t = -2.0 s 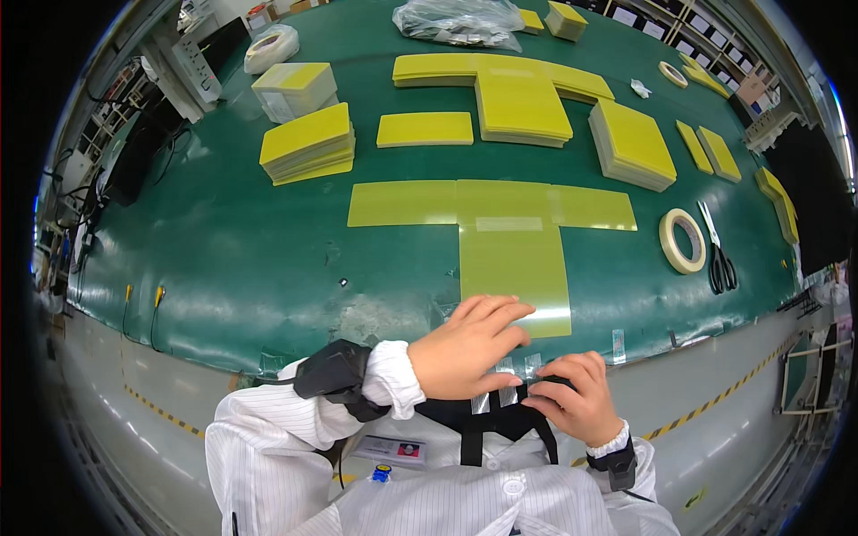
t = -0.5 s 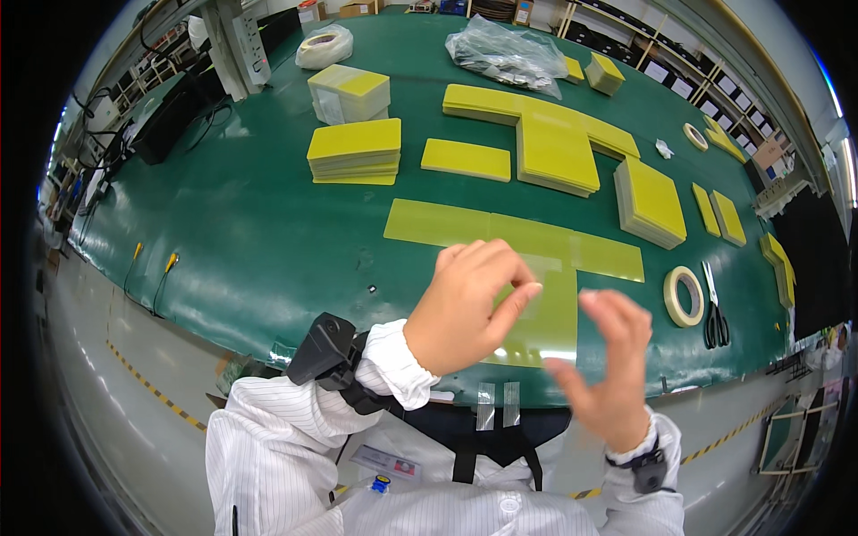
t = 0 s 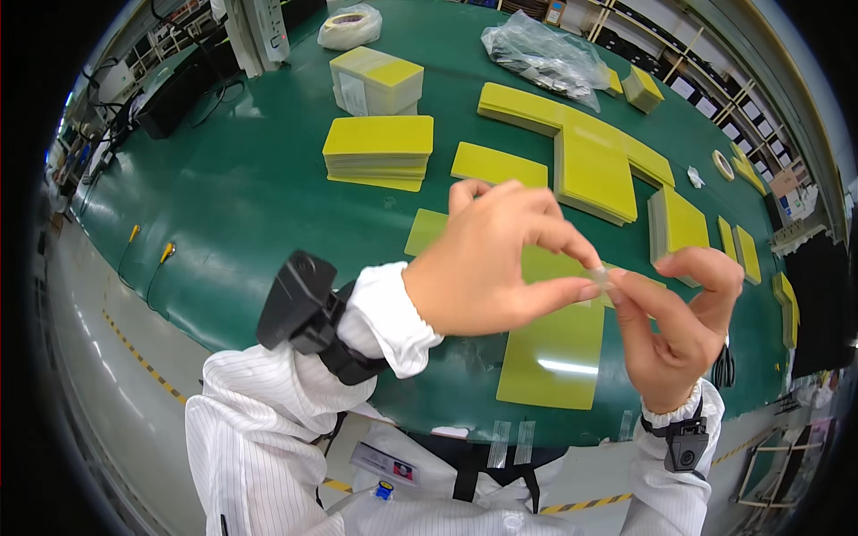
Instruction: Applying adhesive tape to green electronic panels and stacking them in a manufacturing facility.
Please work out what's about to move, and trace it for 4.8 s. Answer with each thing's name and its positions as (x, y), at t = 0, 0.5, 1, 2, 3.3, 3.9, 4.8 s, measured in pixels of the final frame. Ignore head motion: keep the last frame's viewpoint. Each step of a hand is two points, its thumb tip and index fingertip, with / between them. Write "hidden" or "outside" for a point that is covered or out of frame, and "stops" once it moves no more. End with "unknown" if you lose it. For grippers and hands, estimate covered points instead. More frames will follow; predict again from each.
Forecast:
clear adhesive tape strip: (599, 277) (567, 216) (554, 232) (560, 239) (556, 240) stops
narrow translucent yellow-green panel: (426, 233) (426, 233) (426, 233) (477, 255) (474, 254) (475, 254) (473, 261)
left hand: (567, 287)/(572, 246) (508, 410)/(555, 356) (530, 424)/(572, 365) (502, 300)/(519, 248) (519, 304)/(526, 252) (518, 304)/(524, 250) (509, 302)/(523, 248)
right hand: (615, 297)/(616, 283) (554, 295)/(582, 229) (550, 311)/(568, 248) (552, 320)/(572, 254) (551, 320)/(570, 256) stops

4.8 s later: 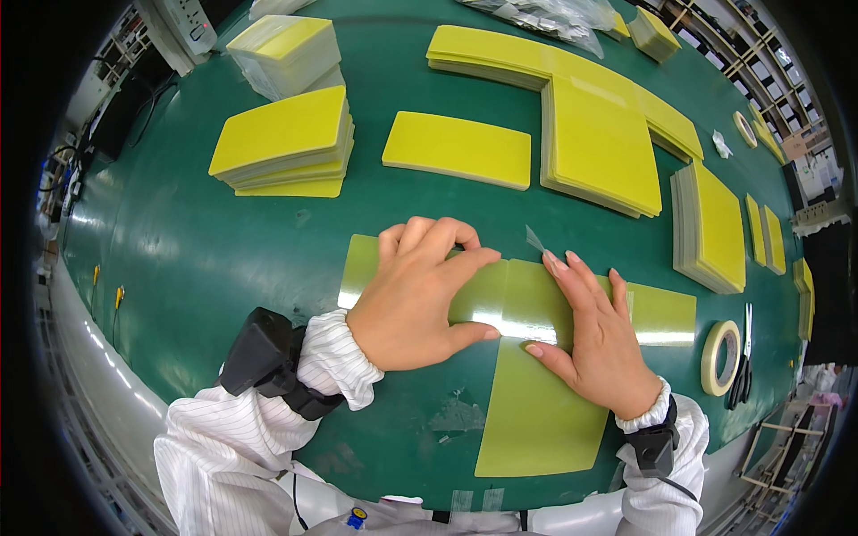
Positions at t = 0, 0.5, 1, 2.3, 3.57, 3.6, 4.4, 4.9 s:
left hand: (480, 331)/(495, 260) (475, 333)/(494, 261) (480, 336)/(492, 266) (499, 419)/(472, 339) (477, 332)/(487, 315) (477, 333)/(488, 316) (491, 420)/(501, 319) (510, 443)/(528, 332)

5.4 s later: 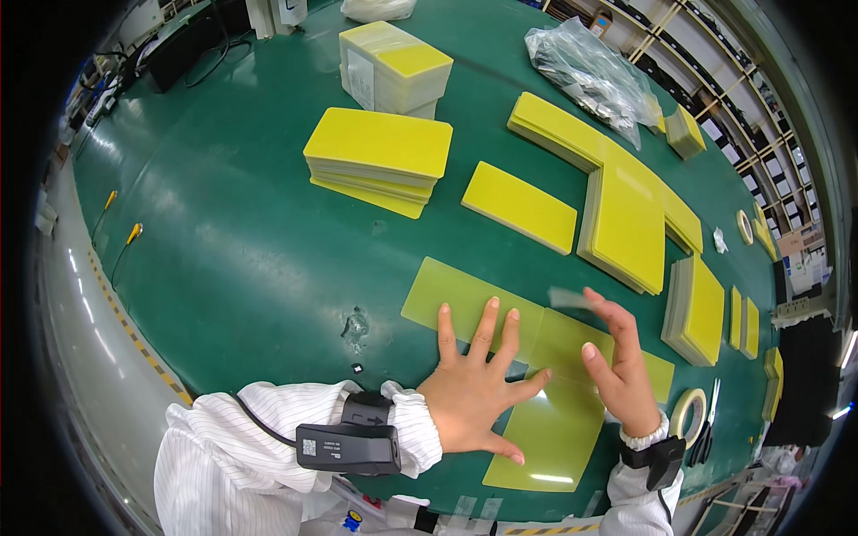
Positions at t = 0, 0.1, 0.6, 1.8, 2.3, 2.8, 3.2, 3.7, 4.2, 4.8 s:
clear adhesive tape strip: (568, 299) (560, 331) (548, 347) (538, 346) (536, 350) (538, 349) hidden hidden hidden hidden
narrow translucent yellow-green panel: (473, 310) (474, 310) hidden hidden hidden (477, 307) (477, 304) (493, 293) (498, 281) (495, 283)
large yellow-green panel with taped wing: (562, 405) (561, 404) (558, 404) (556, 402) (558, 403) (559, 404) (554, 405) (565, 401) (571, 370) (565, 376)
right hand: (581, 350)/(592, 307) (576, 339)/(580, 316) (560, 332)/(564, 330) (548, 334)/(556, 327) (544, 339)/(553, 329) (542, 338)/(554, 325) (545, 334)/(557, 319) (567, 325)/(575, 310) (571, 310)/(584, 303) (578, 312)/(594, 290)

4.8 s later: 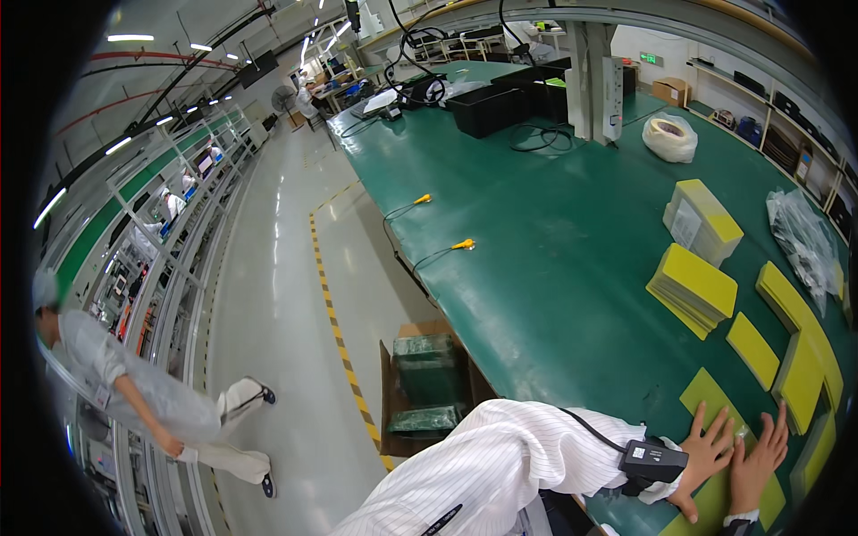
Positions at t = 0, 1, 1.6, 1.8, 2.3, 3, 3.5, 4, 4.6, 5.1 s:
clear adhesive tape strip: hidden hidden hidden hidden (714, 437) (711, 435) (718, 411) (724, 403) (783, 354) hidden
narrow translucent yellow-green panel: (709, 403) (707, 403) (699, 403) (701, 408) (693, 403) (687, 406) (708, 372) (715, 370) (751, 339) (773, 297)
large yellow-green panel with taped wing: (719, 490) (719, 488) (713, 497) (713, 502) (706, 497) (703, 501) (709, 474) (726, 469) (798, 420) (800, 378)
left hand: (684, 523)/(730, 443) (689, 521)/(730, 447) (708, 494)/(728, 431) (715, 484)/(734, 425) (696, 456)/(726, 400) (694, 459)/(722, 411) (724, 409)/(723, 400) (730, 399)/(727, 390) (725, 331)/(722, 305) (735, 355)/(733, 330)
right hand: (748, 443)/(764, 427) (750, 427)/(776, 412) (769, 428)/(780, 415) (774, 441)/(780, 425) (773, 467)/(771, 461) (762, 470)/(767, 463) (742, 484)/(728, 497) (757, 463)/(756, 447) unknown

